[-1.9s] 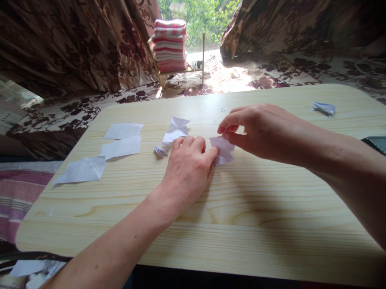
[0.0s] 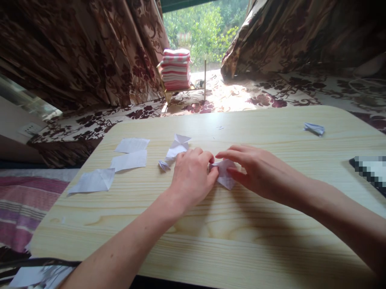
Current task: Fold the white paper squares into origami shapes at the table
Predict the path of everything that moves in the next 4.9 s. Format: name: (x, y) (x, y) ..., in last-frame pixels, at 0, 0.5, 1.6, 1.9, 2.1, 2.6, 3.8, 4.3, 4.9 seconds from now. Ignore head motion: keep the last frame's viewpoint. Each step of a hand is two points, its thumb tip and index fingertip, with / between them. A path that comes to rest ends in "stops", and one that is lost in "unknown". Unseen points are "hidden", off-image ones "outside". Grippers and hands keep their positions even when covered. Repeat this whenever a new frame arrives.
partly folded white origami paper: (224, 173) (224, 176) (236, 118) (223, 115) (221, 121) (218, 153) (218, 151) (223, 157) (231, 160)
left hand: (214, 166)/(214, 166) (214, 165)/(216, 172) (241, 118)/(235, 130) (225, 119)/(225, 142) (222, 126)/(224, 146) (219, 147)/(218, 152) (220, 151)/(218, 134) (221, 150)/(226, 135) (220, 144)/(222, 145)
right hand: (232, 167)/(219, 164) (236, 169)/(227, 175) (241, 106)/(237, 134) (248, 119)/(242, 120) (235, 139)/(237, 125) (241, 150)/(234, 152) (241, 141)/(236, 128) (235, 144)/(225, 137) (236, 141)/(227, 138)

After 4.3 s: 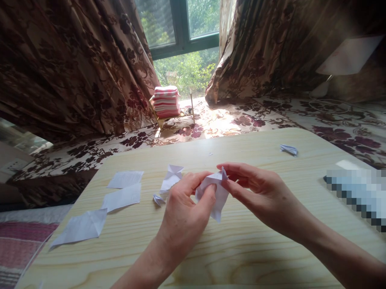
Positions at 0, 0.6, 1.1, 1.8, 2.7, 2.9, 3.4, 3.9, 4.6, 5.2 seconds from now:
partly folded white origami paper: (214, 193) (222, 194) (219, 191) (220, 188) (218, 186) (215, 187) (220, 193) (221, 192) (220, 193) (217, 199)
left hand: (212, 185)/(214, 170) (210, 180)/(212, 179) (211, 180)/(213, 179) (211, 180)/(212, 179) (211, 178)/(210, 176) (214, 182)/(214, 175) (215, 183)/(226, 192) (216, 184)/(228, 189) (215, 181)/(226, 190) (219, 182)/(227, 193)
right hand: (222, 181)/(214, 173) (223, 177)/(216, 172) (226, 173)/(224, 174) (229, 168)/(227, 166) (221, 178)/(221, 189) (221, 178)/(224, 190) (218, 181)/(222, 190) (218, 179)/(223, 190) (224, 182)/(218, 183) (219, 183)/(216, 188)

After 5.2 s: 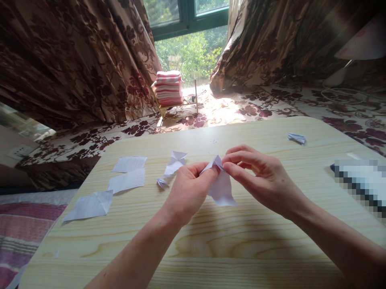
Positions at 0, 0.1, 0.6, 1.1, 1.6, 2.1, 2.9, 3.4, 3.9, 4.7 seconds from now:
partly folded white origami paper: (221, 181) (222, 183) (229, 178) (231, 175) (230, 175) (230, 178) (223, 176) (226, 173) (227, 171) (224, 177)
left hand: (224, 164)/(231, 176) (224, 167)/(231, 177) (227, 168)/(223, 164) (218, 164)/(219, 174) (217, 163)/(218, 175) (216, 162)/(219, 176) (223, 169)/(225, 164) (210, 162)/(217, 171) (202, 162)/(215, 159) (221, 162)/(214, 172)
right hand: (223, 166)/(221, 171) (221, 167)/(221, 170) (221, 165)/(226, 175) (223, 165)/(230, 175) (222, 167)/(231, 177) (221, 167)/(233, 180) (221, 166)/(225, 176) (222, 166)/(227, 174) stops

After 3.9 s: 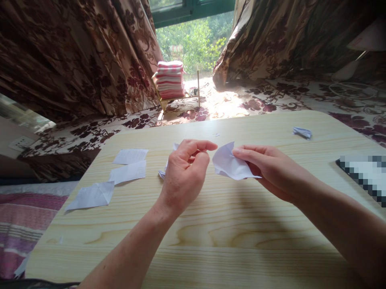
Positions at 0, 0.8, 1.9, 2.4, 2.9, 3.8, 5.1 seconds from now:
partly folded white origami paper: (231, 163) (227, 169) (236, 139) (223, 164) (222, 165) (213, 169) (213, 170)
left hand: (205, 154)/(219, 150) (225, 153)/(217, 164) (229, 140)/(221, 141) (224, 168)/(224, 177) (225, 170)/(224, 184) (216, 165)/(223, 171) (216, 161)/(226, 169)
right hand: (227, 155)/(232, 162) (227, 155)/(229, 164) (245, 138)/(234, 150) (228, 147)/(220, 158) (228, 151)/(232, 169) (219, 169)/(221, 174) (225, 168)/(215, 171)

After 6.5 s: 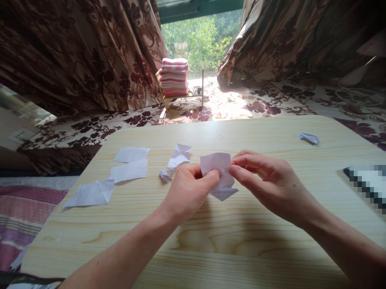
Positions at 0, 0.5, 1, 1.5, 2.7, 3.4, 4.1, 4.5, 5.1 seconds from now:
partly folded white origami paper: (218, 175) (219, 178) (222, 181) (222, 184) (218, 179) (224, 181) (219, 177) (218, 181) (213, 178)
left hand: (223, 173)/(228, 176) (222, 172)/(230, 180) (225, 170)/(232, 179) (223, 173)/(226, 186) (225, 173)/(236, 168) (225, 170)/(230, 182) (219, 168)/(227, 174) (221, 173)/(224, 183) (225, 175)/(233, 174)
right hand: (228, 168)/(228, 180) (226, 176)/(228, 185) (229, 176)/(231, 185) (231, 172)/(228, 175) (234, 172)/(236, 170) (230, 169)/(228, 180) (227, 172)/(229, 185) (230, 173)/(227, 177) (228, 175)/(228, 172)

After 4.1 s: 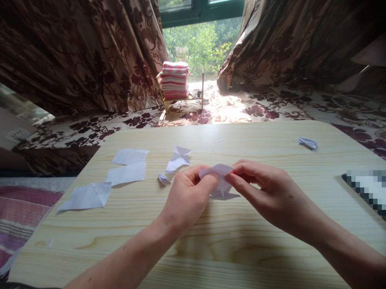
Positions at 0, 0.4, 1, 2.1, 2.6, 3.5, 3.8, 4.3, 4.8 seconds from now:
partly folded white origami paper: (220, 181) (218, 186) (213, 183) (227, 179) (228, 178) (225, 181) (226, 184) stops
left hand: (219, 173)/(227, 179) (221, 178)/(224, 188) (226, 180)/(234, 180) (219, 171)/(219, 171) (216, 166)/(217, 171) (211, 179)/(214, 178) (211, 177)/(217, 183) (218, 179)/(219, 185) (218, 182)/(219, 188)
right hand: (227, 176)/(229, 190) (230, 178)/(227, 182) (228, 181)/(229, 177) (231, 164)/(232, 184) (231, 164)/(234, 185) (226, 173)/(235, 188) (227, 177)/(235, 189) (230, 176)/(237, 188) unknown

